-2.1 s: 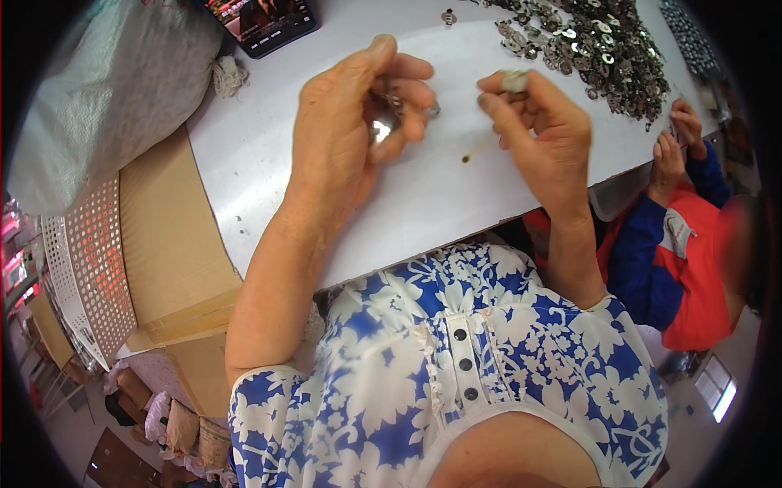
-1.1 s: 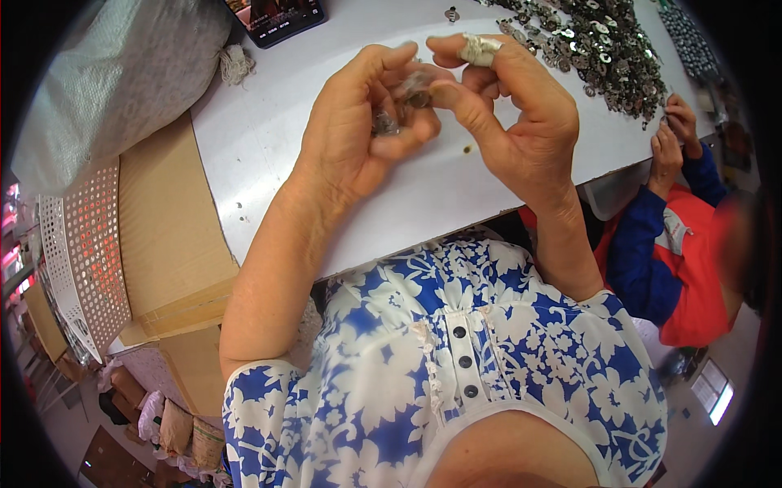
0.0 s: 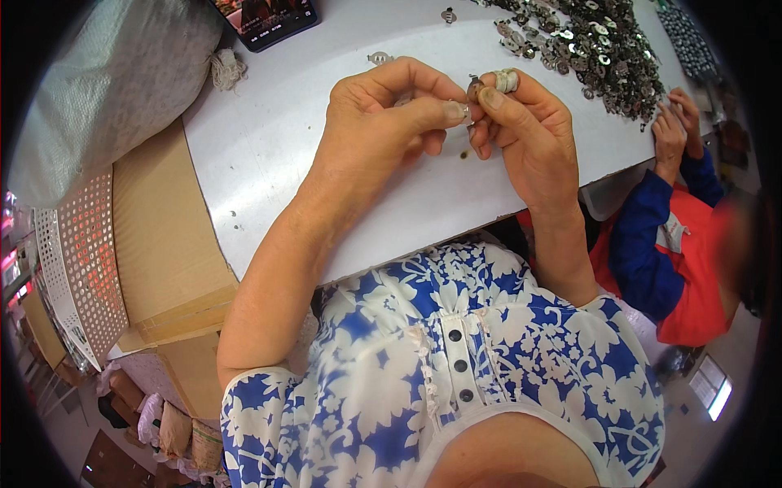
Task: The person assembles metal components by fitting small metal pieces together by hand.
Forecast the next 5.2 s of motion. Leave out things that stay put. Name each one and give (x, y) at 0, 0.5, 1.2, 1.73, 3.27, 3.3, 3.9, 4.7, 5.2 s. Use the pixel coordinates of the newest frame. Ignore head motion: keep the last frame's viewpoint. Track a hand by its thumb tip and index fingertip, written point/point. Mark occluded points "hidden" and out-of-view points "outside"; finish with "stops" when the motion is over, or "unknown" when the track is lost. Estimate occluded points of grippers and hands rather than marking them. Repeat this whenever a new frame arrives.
handful of small metal pieces: (396, 121) (411, 132) (402, 125) (357, 94) (387, 115) (387, 115) (383, 107) (390, 114) (379, 100)
left hand: (456, 109)/(459, 102) (442, 91)/(456, 95) (399, 54)/(443, 88) (351, 37)/(385, 49) (419, 71)/(421, 69) (420, 70)/(421, 68) (400, 62)/(415, 72) (392, 62)/(423, 72) (386, 61)/(406, 62)
right hand: (494, 94)/(475, 90) (475, 94)/(471, 88) (473, 86)/(470, 86) (442, 112)/(440, 101) (449, 57)/(437, 53) (443, 48)/(433, 43) (457, 59)/(451, 39) (460, 54)/(439, 35) (450, 63)/(441, 58)

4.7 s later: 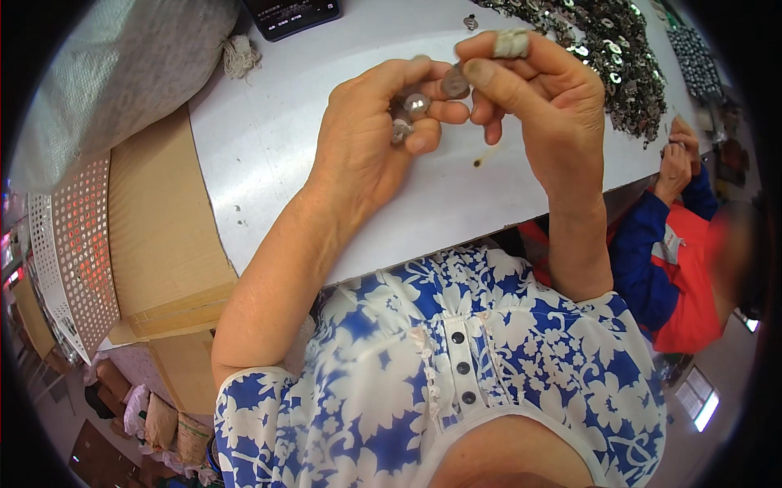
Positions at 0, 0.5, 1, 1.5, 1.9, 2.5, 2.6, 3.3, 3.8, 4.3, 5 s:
handful of small metal pieces: (409, 113) (399, 99) (391, 99) (437, 122) (448, 129) (439, 114) (442, 124) hidden hidden (459, 108) (468, 142)
left hand: (417, 60)/(445, 73) (411, 58)/(429, 61) (403, 52)/(421, 57) (468, 81)/(476, 99) (472, 99)/(484, 108) (460, 72)/(482, 103) (474, 81)/(486, 109) (503, 107)/(505, 112) (495, 103)/(506, 105) (511, 122)/(517, 112) (506, 110)/(515, 112)
right hand: (491, 58)/(470, 36) (471, 66)/(462, 61) (479, 97)/(478, 89) (526, 54)/(519, 47) (508, 85)/(506, 73) (525, 89)/(516, 83) (540, 83)/(524, 75) (522, 107)/(523, 91) (531, 107)/(526, 94) (559, 108)/(550, 87) (557, 98)/(538, 85)

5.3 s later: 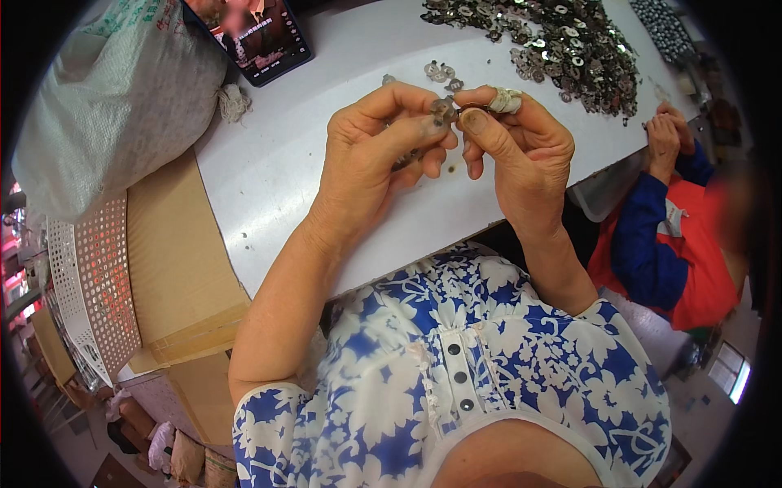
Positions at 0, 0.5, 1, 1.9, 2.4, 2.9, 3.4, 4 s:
handful of small metal pieces: (407, 156) (403, 152) (397, 140) (392, 156) (359, 124) hidden hidden hidden
left hand: (428, 118)/(443, 116) (424, 126)/(445, 110) (423, 97)/(429, 114) (421, 113)/(418, 143) (370, 93)/(377, 104) (339, 42)/(344, 52) (337, 33)/(337, 39) (268, 54)/(275, 61)
right hand: (471, 118)/(461, 99) (473, 118)/(475, 92) (478, 112)/(469, 77) (475, 119)/(448, 126) (419, 109)/(417, 108) (391, 57)/(394, 42) (418, 55)/(420, 44) (386, 63)/(403, 56)

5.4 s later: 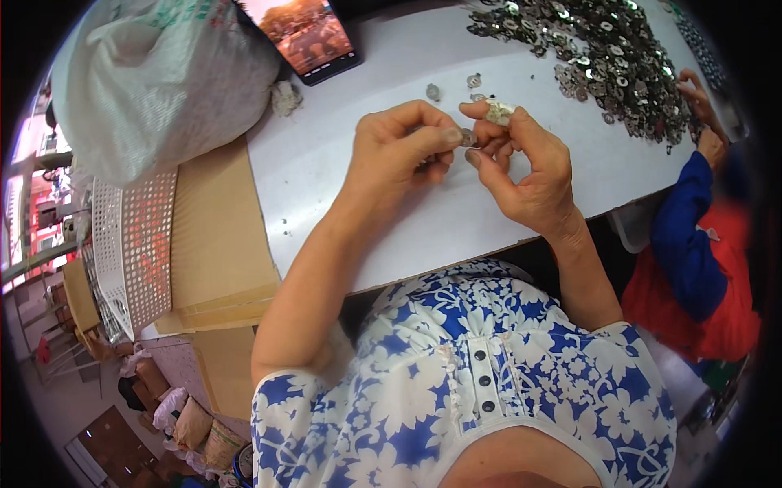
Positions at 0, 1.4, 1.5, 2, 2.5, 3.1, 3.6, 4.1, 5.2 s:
handful of small metal pieces: (426, 159) (408, 156) (414, 162) (417, 165) (444, 178) (446, 180) (433, 179) (435, 177) (465, 155)
left hand: (452, 132)/(455, 140) (413, 117)/(422, 130) (433, 125)/(443, 130) (433, 128)/(441, 144) (463, 143)/(478, 142) (471, 141)/(474, 153) (446, 142)/(461, 155) (459, 141)/(456, 155) (486, 104)/(499, 135)
right hand: (486, 154)/(478, 129) (494, 147)/(502, 140) (494, 153)/(505, 145) (477, 173)/(478, 160) (504, 149)/(497, 139) (506, 151)/(510, 115) (510, 138)/(522, 137) (550, 112)/(548, 98) (545, 145)/(550, 115)

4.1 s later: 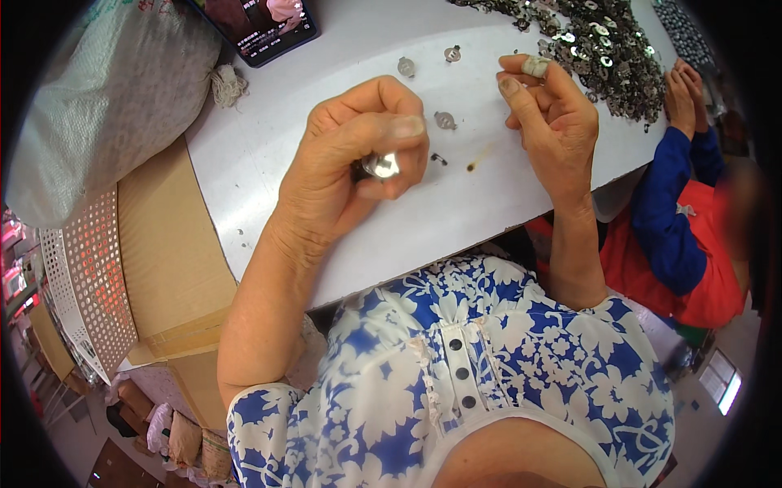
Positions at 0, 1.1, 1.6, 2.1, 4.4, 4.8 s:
handful of small metal pieces: (381, 165) (417, 136) hidden hidden hidden hidden
oval metal clasp plate: (353, 212) (353, 212) (353, 212) (353, 212) (409, 171) (387, 195)
oval metal clasp plate: hidden hidden (411, 130) (422, 135) (451, 161) hidden
left hand: (406, 120)/(404, 136) (438, 77)/(454, 111) unknown
right hand: (512, 83)/(510, 69) (508, 117)/(511, 85) (499, 153)/(500, 147) (439, 137)/(446, 130) (470, 150)/(459, 157) (441, 209)/(443, 201)

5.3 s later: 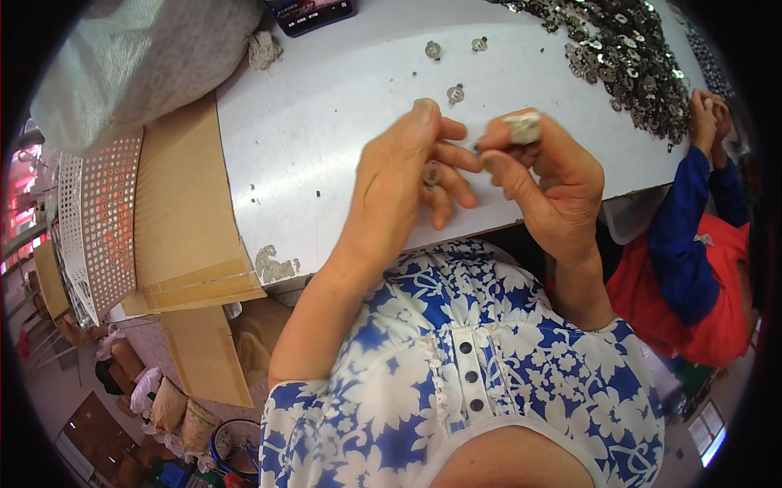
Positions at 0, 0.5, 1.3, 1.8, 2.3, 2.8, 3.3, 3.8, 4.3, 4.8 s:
oval metal clasp plate: (433, 50) (433, 50) (421, 154) hidden hidden hidden hidden hidden hidden hidden
oval metal clasp plate: (479, 45) (479, 45) (479, 45) (474, 87) hidden hidden hidden hidden hidden hidden
batch of oval metal plates: hidden hidden hidden hidden hidden (479, 55) (470, 80) stops
oval metal clasp plate: hidden hidden hidden hidden hidden hidden (449, 188) (450, 191) (475, 180) (446, 171)
oval metal clasp plate: hidden hidden hidden hidden hidden hidden (518, 148) (515, 149) (525, 162) hidden
left hand: (434, 107)/(462, 140) (429, 124)/(446, 132) (395, 118)/(428, 110) (420, 136)/(438, 122) (424, 144)/(438, 124) (418, 137)/(434, 122) (412, 142)/(425, 140) (444, 207)/(440, 191) (462, 177)/(459, 178) (424, 163)/(439, 178)
right hand: (479, 170)/(482, 154) (472, 100)/(477, 97) (457, 119)/(459, 103) (495, 85)/(494, 78) (509, 40)/(509, 29) (494, 57)/(490, 45) (543, 112)/(543, 95) (527, 160)/(536, 156) (538, 162)/(521, 159) (501, 169)/(507, 150)

